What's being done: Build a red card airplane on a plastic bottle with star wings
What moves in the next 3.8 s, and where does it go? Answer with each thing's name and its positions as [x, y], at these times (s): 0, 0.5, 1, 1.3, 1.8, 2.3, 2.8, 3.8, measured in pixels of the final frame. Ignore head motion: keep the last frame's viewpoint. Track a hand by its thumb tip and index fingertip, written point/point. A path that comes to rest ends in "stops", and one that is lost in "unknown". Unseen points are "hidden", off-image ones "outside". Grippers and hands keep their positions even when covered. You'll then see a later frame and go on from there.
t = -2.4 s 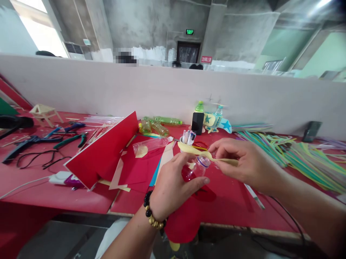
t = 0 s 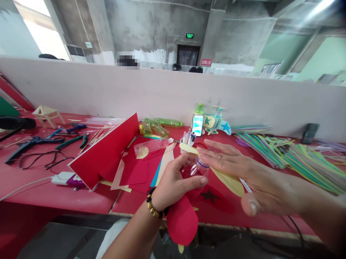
plastic bottle airplane with red star wings: [195, 176] [194, 175] [193, 180] [194, 176] [195, 175] [201, 181] [205, 187] [207, 192]
yellow paper propeller: [208, 163] [205, 157] [198, 154] [203, 156] [208, 160] [214, 167] [216, 169] [221, 176]
left hand: [210, 179]/[205, 163] [207, 178]/[203, 160] [202, 173]/[200, 155] [206, 176]/[197, 157] [209, 181]/[204, 158] [214, 188]/[210, 159] [216, 196]/[216, 167] [216, 197]/[220, 177]
right hand: [240, 217]/[203, 156] [275, 204]/[221, 144] [217, 171]/[207, 154] [216, 161]/[221, 168] [213, 167]/[226, 173] [208, 155]/[207, 159] [208, 163]/[205, 165] [210, 171]/[202, 161]

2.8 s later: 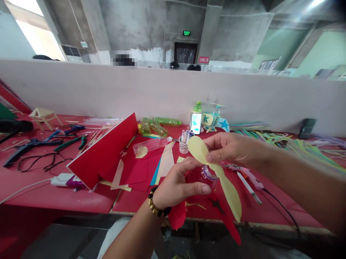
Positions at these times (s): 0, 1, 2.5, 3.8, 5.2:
plastic bottle airplane with red star wings: [203, 183] [206, 189] [199, 180] [197, 189] [198, 188]
yellow paper propeller: [214, 165] [218, 172] [198, 151] [186, 159] [186, 159]
small rounded yellow paper scrap: [141, 152] [141, 152] [141, 152] [141, 152] [142, 168]
left hand: [213, 192]/[214, 163] [214, 193]/[218, 174] [202, 168]/[201, 156] [178, 160]/[177, 159] [137, 170]/[132, 168]
right hand: [205, 160]/[202, 162] [207, 167]/[200, 158] [262, 184]/[236, 164] [210, 219]/[216, 202] [248, 220]/[248, 212]

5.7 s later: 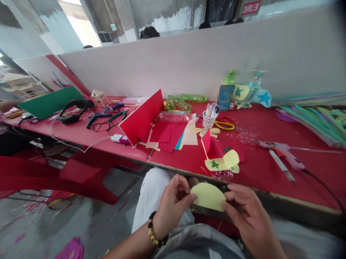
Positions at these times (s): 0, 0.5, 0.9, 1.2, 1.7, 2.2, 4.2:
small rounded yellow paper scrap: [208, 196] [219, 201] [223, 207] [227, 204] [239, 143] [213, 148] [255, 153]
left hand: [198, 195]/[188, 192] [211, 205]/[210, 198] [213, 206]/[212, 206] [219, 197]/[218, 202] [247, 132]/[245, 133] [218, 141]/[220, 137] [158, 153]/[160, 150]
right hand: [225, 202]/[226, 188] [234, 209]/[227, 202] [238, 210]/[230, 207] [244, 205]/[241, 211] [252, 151]/[251, 149] [224, 156]/[221, 154] [259, 154]/[255, 144]

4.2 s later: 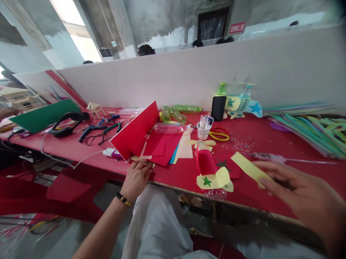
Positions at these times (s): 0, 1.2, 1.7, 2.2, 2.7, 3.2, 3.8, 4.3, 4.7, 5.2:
plastic bottle airplane with red star wings: [211, 170] [211, 170] [201, 159] [195, 150] stops
small rounded yellow paper scrap: [250, 169] [169, 135] [169, 135] hidden hidden hidden hidden hidden hidden hidden
yellow paper sheet: [139, 160] [145, 171] [170, 172] [209, 174] [281, 178] [237, 181] [236, 176] stops
left hand: [151, 169]/[154, 166] [147, 182]/[152, 180] unknown
right hand: [254, 173]/[249, 160] [244, 189]/[243, 172] [210, 182]/[207, 167] [285, 169]/[286, 162] [312, 203]/[312, 181] [267, 208]/[261, 205] [261, 196]/[264, 200] [261, 195]/[266, 202] [257, 192]/[265, 199] [256, 191]/[264, 199]

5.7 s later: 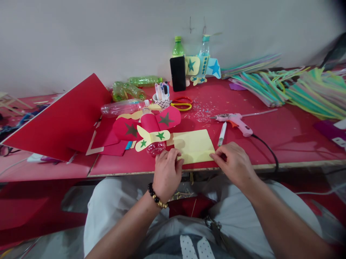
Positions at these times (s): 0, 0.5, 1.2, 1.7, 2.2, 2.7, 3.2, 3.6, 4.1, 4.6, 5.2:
yellow paper sheet: [193, 146] [193, 146] [192, 145] [192, 144] [193, 147] [195, 150] [206, 169] [221, 246] [202, 218] [196, 200] [208, 211]
left hand: [179, 160]/[181, 157] [179, 161]/[182, 159] [201, 173]/[206, 159] [204, 177]/[206, 159] [178, 176]/[180, 161] [203, 165]/[200, 154] [207, 180]/[198, 182] [221, 191]/[210, 188] [207, 164]/[199, 170] [190, 150]/[185, 161] [182, 146]/[180, 157]
right hand: [213, 153]/[219, 159] [212, 154]/[219, 159] [213, 155]/[214, 152] [203, 180]/[203, 157] [210, 174]/[211, 156] [216, 170]/[216, 152] [226, 179]/[223, 170] [215, 196]/[221, 203] [203, 168]/[215, 184] [207, 163]/[215, 176] [210, 161]/[214, 174]

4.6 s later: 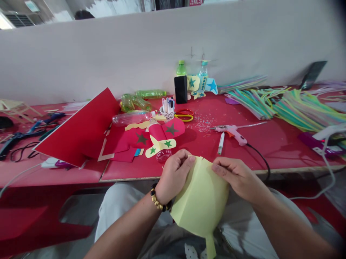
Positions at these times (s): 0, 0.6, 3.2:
yellow paper sheet: [203, 198] [213, 206] [206, 101]
yellow paper strip: hidden [184, 185] [155, 144]
left hand: [196, 156]/[192, 166] [190, 153]/[188, 162] [149, 132]/[150, 139]
right hand: [211, 166]/[217, 178] [213, 165]/[216, 177] [212, 96]/[213, 95]

